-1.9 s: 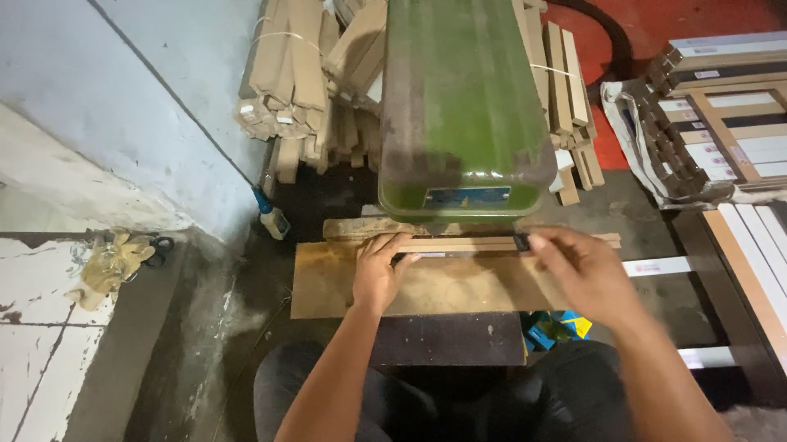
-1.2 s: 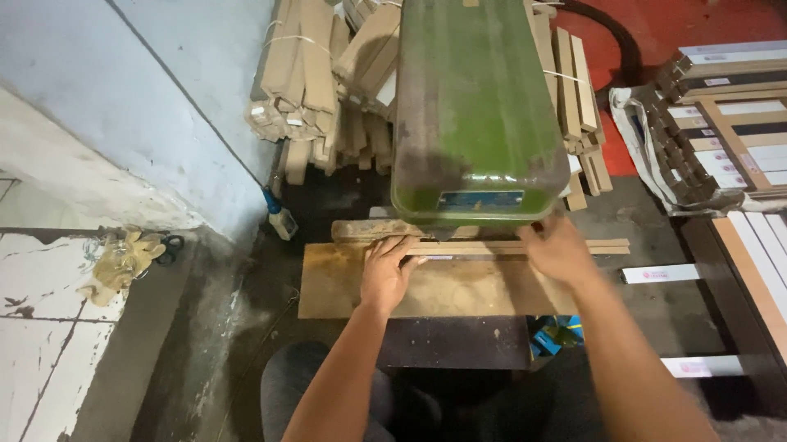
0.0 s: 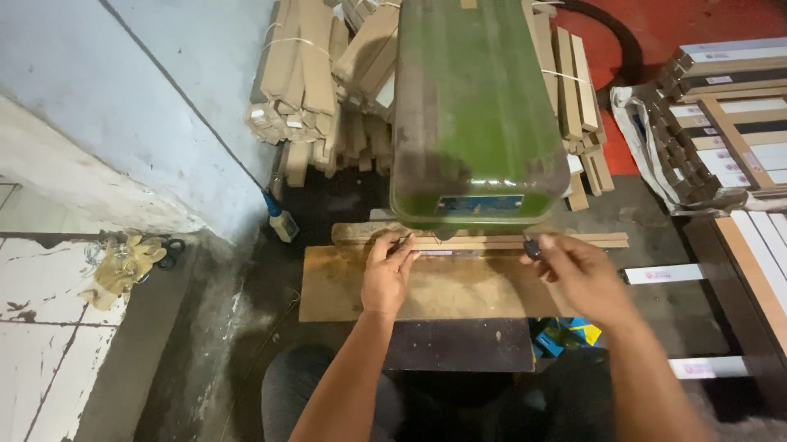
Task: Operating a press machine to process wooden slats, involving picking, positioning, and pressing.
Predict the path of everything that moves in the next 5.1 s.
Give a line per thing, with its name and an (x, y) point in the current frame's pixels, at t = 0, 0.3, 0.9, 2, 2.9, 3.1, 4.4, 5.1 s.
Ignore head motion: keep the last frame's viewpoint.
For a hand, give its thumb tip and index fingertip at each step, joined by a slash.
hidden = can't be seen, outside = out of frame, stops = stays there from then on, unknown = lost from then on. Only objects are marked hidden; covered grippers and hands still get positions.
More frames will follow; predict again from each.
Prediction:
bunch of thin wooden slats with dark faces: (512, 242) (509, 245) (510, 244) (378, 253) (372, 254) (372, 254) (371, 248) (373, 245)
press feed handle with black knobs: (531, 246) (536, 233) (531, 246) (529, 245) (529, 245) (531, 248) (528, 246) (540, 231)
left hand: (417, 256)/(414, 238) (416, 258)/(415, 240) (414, 258)/(415, 239) (313, 266)/(305, 234) (430, 262)/(421, 244) (431, 261)/(422, 243) (430, 254)/(425, 235) (429, 251)/(425, 235)
right hand: (549, 242)/(531, 254) (514, 237)/(522, 257) (578, 250)/(545, 251) (461, 266)/(471, 245) (515, 260)/(514, 258) (554, 245)/(540, 266) (532, 251)/(529, 265) (503, 214)/(510, 225)

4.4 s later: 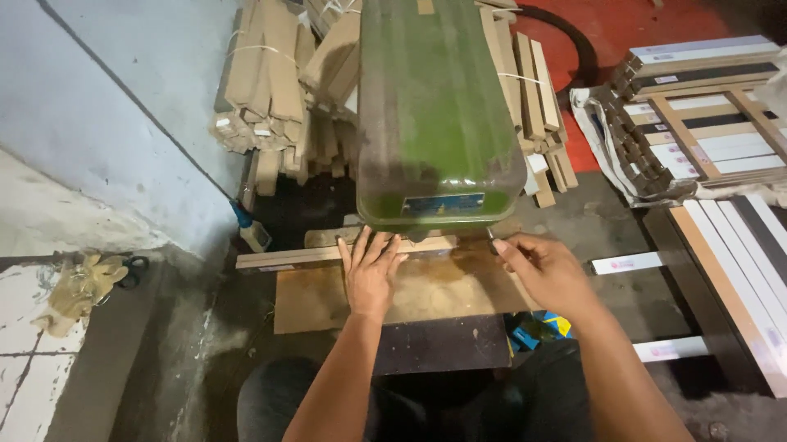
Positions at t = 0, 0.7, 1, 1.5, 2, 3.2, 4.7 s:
bunch of thin wooden slats with dark faces: (346, 254) (347, 251) (346, 253) (332, 262) (533, 395) outside outside
press feed handle with black knobs: (497, 243) (509, 228) (502, 219) stops
left hand: (404, 256)/(399, 238) (404, 254)/(398, 238) (402, 257)/(398, 236) (348, 276)/(349, 257) (508, 415)/(531, 388) unknown
right hand: (500, 248)/(499, 261) (473, 213)/(481, 224) (527, 229)/(504, 258) (608, 402)/(593, 386) outside unknown

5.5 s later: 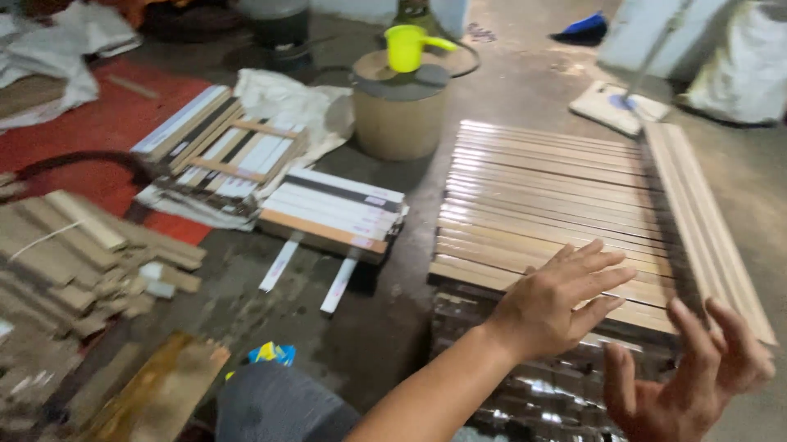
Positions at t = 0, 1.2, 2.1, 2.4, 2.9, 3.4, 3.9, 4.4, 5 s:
bunch of orange-faced slats with a sticker: (322, 231) (316, 230) (315, 231) (305, 224) (219, 305) (213, 431) outside outside outside
left hand: (618, 304)/(633, 274) (297, 312)/(302, 307) (291, 318)/(298, 312) (293, 317)/(299, 311) (236, 323)/(244, 331) outside outside outside outside
right hand: (618, 338)/(674, 307) (369, 242)/(371, 257) (366, 247)/(371, 251) (351, 241)/(350, 236) (293, 394)/(280, 364) (238, 309)/(259, 290) (202, 328)/(226, 317) (144, 363)/(165, 354) (155, 354)/(159, 350)

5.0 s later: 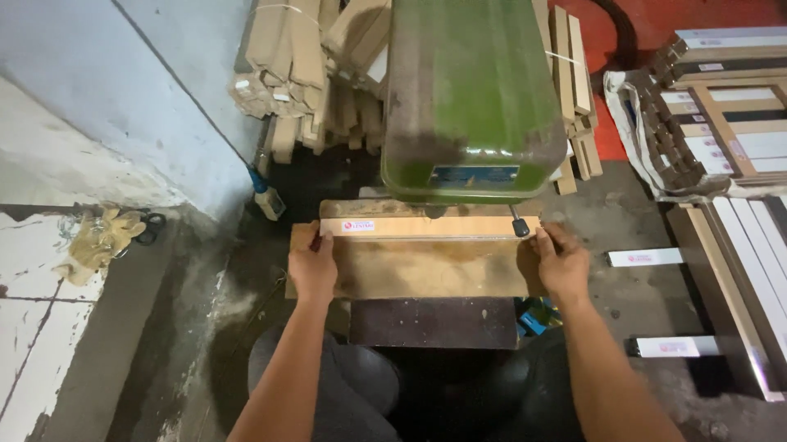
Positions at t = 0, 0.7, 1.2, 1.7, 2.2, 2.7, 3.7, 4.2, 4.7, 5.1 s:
press feed handle with black knobs: (519, 225) (519, 225) (519, 225) (519, 225) (503, 221) (516, 223) (541, 210) (540, 208) (574, 173) (551, 169)
left hand: (331, 239)/(320, 231) (328, 235)/(319, 223) (327, 236)/(319, 222) (397, 237)/(392, 218) (413, 243)/(416, 232) (412, 238)/(415, 231) (411, 241)/(413, 229) (407, 243)/(415, 232) stops
right hand: (543, 232)/(542, 230) (549, 233)/(547, 229) (550, 232)/(546, 229) (555, 232)/(554, 230) (508, 216)/(504, 243) (518, 168)/(512, 172) (544, 230)/(540, 209) (542, 226)/(538, 207) (564, 180)/(576, 165) (560, 107)/(557, 105)

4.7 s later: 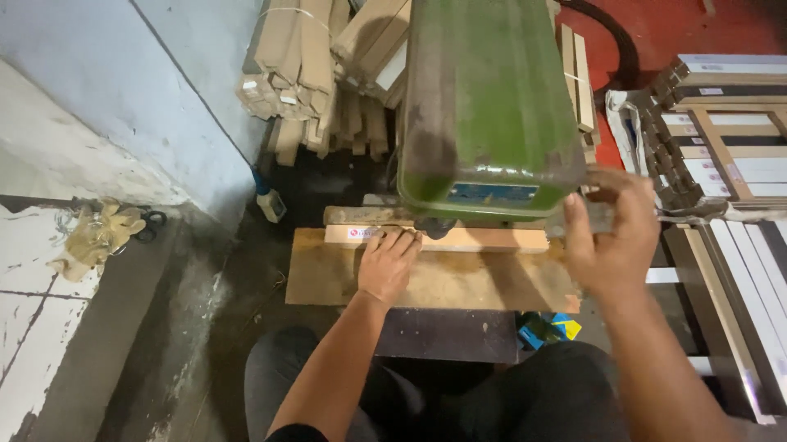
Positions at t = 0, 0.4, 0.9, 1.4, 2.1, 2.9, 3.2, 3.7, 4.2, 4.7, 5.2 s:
bunch of orange-faced slats with a sticker: (437, 238) (435, 238) (437, 237) (436, 239) (481, 245) (482, 239) stops
press feed handle with black knobs: (585, 190) (561, 185) (538, 220) (519, 237) (519, 237) (519, 237) (519, 237) (544, 231) (527, 238) (546, 220) (546, 220)
left hand: (404, 254)/(420, 237) (405, 253)/(419, 239) (414, 248)/(419, 238) (339, 233)/(320, 226) (368, 243)/(375, 241) (373, 236)/(367, 235) (424, 255)/(417, 232) (419, 263)/(421, 237) stops
right hand: (575, 196)/(587, 182) (573, 124)/(571, 122) (545, 213)/(534, 208) (545, 243)/(543, 246) (595, 259)/(591, 256) (594, 256)/(600, 247) (560, 239)/(541, 242) (502, 201)/(495, 221) (554, 112)/(542, 117) (554, 251)/(547, 221) (551, 252)/(545, 222)

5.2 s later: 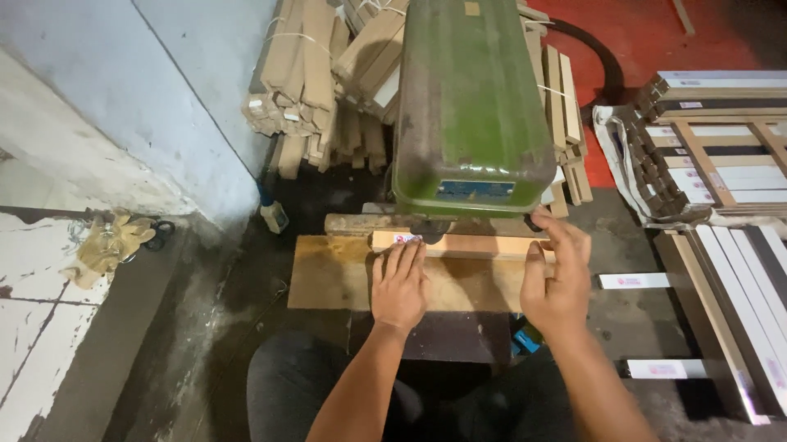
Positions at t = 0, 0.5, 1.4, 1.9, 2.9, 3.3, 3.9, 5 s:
bunch of orange-faced slats with a sticker: (480, 244) (478, 245) (479, 245) (483, 247) (522, 250) stops
press feed handle with black knobs: (532, 221) (538, 217) (508, 227) (511, 242) stops
left hand: (420, 272)/(423, 244) (421, 271)/(423, 244) (421, 264)/(423, 253) (405, 257)/(405, 243) (415, 243)/(415, 246) (413, 241)/(417, 248) (414, 248)/(410, 246) (408, 245)/(410, 249)
right hand: (538, 250)/(530, 222) (544, 224)/(537, 210) (517, 177)/(522, 164) (585, 247)/(591, 237) (626, 258)/(620, 262) (618, 256)/(625, 254) (527, 248)/(517, 248) (548, 141)/(543, 118)

